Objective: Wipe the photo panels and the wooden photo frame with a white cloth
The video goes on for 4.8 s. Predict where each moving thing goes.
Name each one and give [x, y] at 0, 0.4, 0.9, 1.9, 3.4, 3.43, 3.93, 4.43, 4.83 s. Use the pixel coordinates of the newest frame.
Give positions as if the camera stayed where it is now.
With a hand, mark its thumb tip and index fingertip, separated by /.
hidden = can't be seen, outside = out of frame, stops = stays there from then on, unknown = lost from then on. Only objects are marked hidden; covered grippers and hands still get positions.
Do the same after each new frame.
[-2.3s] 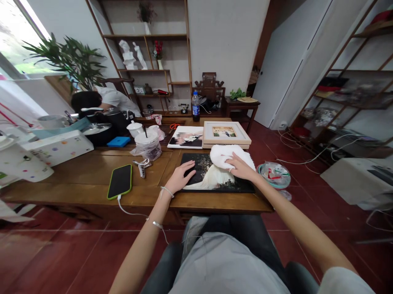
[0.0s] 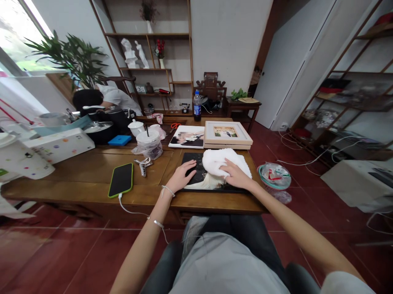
white cloth: [225, 164] [222, 181] [221, 155] [222, 157] [214, 169] [213, 172] [227, 172] [203, 155] [228, 160]
left hand: [196, 171]/[199, 165] [196, 171]/[199, 165] [196, 171]/[199, 165] [196, 171]/[199, 165] [192, 165]/[197, 160] [191, 164]/[197, 160] [197, 172]/[200, 166] stops
right hand: [224, 176]/[217, 176] [233, 199]/[222, 200] [216, 165]/[210, 162] [217, 162]/[214, 162] [216, 184]/[203, 181] [217, 188]/[202, 186] [234, 184]/[227, 184] [198, 158]/[193, 156] [224, 162]/[220, 160]

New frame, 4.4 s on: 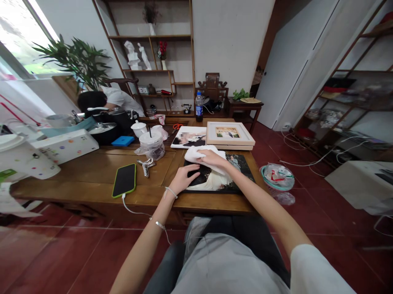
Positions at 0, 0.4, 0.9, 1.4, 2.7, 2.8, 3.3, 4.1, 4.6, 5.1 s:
white cloth: [205, 156] [231, 160] [232, 175] [233, 158] [230, 159] [232, 165] [232, 177] [229, 179] [228, 164] [227, 170]
right hand: [200, 159]/[195, 157] [227, 162]/[222, 161] [241, 190]/[229, 187] [234, 165]/[229, 161] [235, 172]/[222, 167] [239, 179]/[224, 174] [244, 195]/[226, 189] [238, 198]/[221, 193] [231, 175]/[217, 170] [230, 185]/[216, 181]

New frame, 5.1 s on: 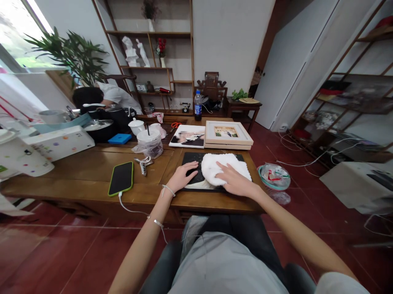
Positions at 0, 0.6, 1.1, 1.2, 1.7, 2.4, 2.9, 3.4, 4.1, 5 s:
white cloth: [225, 169] [221, 164] [221, 169] [224, 179] [224, 166] [211, 182] [235, 168] [206, 155] [228, 159] [217, 179]
left hand: [198, 172]/[201, 166] [198, 172]/[201, 166] [198, 172]/[201, 166] [198, 172]/[201, 166] [198, 171]/[201, 166] [193, 165]/[198, 160] [197, 171]/[200, 167] [197, 171]/[201, 167] [185, 163]/[182, 158] [184, 161]/[179, 151]
right hand: [228, 184]/[214, 179] [225, 175]/[211, 170] [226, 186]/[211, 181] [231, 196]/[213, 193] [227, 179]/[212, 174] [221, 199]/[204, 201] [240, 178]/[227, 174] [200, 160]/[193, 159] [222, 169]/[213, 161] [205, 209]/[205, 200]

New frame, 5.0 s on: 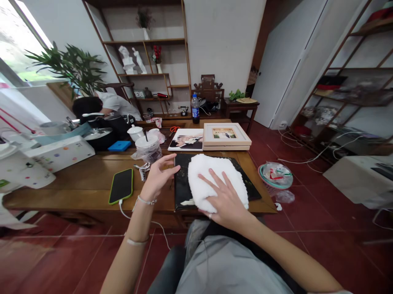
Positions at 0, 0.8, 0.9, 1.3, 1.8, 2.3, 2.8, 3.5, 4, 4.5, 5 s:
white cloth: [216, 182] [264, 182] [256, 187] [265, 175] [250, 173] [237, 171] [237, 171] [238, 171] [238, 171] [233, 162] [236, 169]
dark wedding photo panel with white back and wooden stand: [214, 180] [238, 153] [230, 161] [218, 170] [210, 175] [213, 174] stops
left hand: [182, 166]/[176, 156] [200, 169]/[199, 164] [196, 167]/[194, 163] [185, 168]/[185, 165] [186, 169]/[185, 168] [190, 167]/[188, 168] [189, 170]/[182, 169] [192, 170]/[190, 164] [191, 169]/[194, 163] stops
right hand: [205, 213]/[205, 204] [265, 154]/[266, 148] [271, 155]/[254, 151] [276, 157]/[255, 158] unknown

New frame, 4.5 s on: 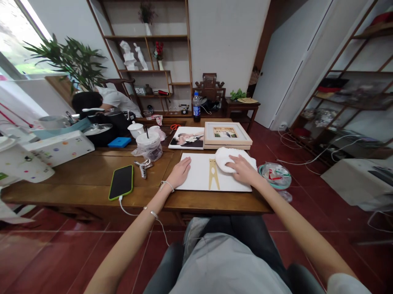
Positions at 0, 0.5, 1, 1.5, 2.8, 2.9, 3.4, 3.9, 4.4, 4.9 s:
white cloth: [235, 161] [237, 168] [237, 169] [232, 165] [226, 185] [225, 186] [220, 159] [218, 185] [209, 160] [210, 187]
right hand: [239, 171]/[227, 164] [242, 181]/[228, 176] [243, 180]/[229, 174] [234, 179]/[221, 173] [231, 204]/[214, 199] [232, 206]/[216, 202] [213, 164]/[206, 161] [225, 203]/[209, 201] [204, 167]/[196, 163] [208, 206]/[193, 203]

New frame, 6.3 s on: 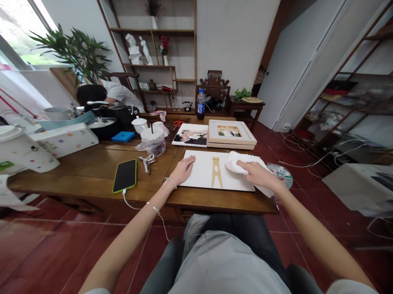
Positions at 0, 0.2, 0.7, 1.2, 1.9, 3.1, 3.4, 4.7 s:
white cloth: [246, 167] [241, 176] [237, 160] [241, 180] [239, 168] [233, 173] [232, 184] [225, 167]
right hand: [250, 175]/[237, 170] [251, 188]/[235, 181] [241, 174]/[226, 168] [259, 198]/[238, 194] [244, 179]/[229, 172] [230, 189]/[216, 183] [235, 202]/[219, 196] [219, 175]/[209, 170]

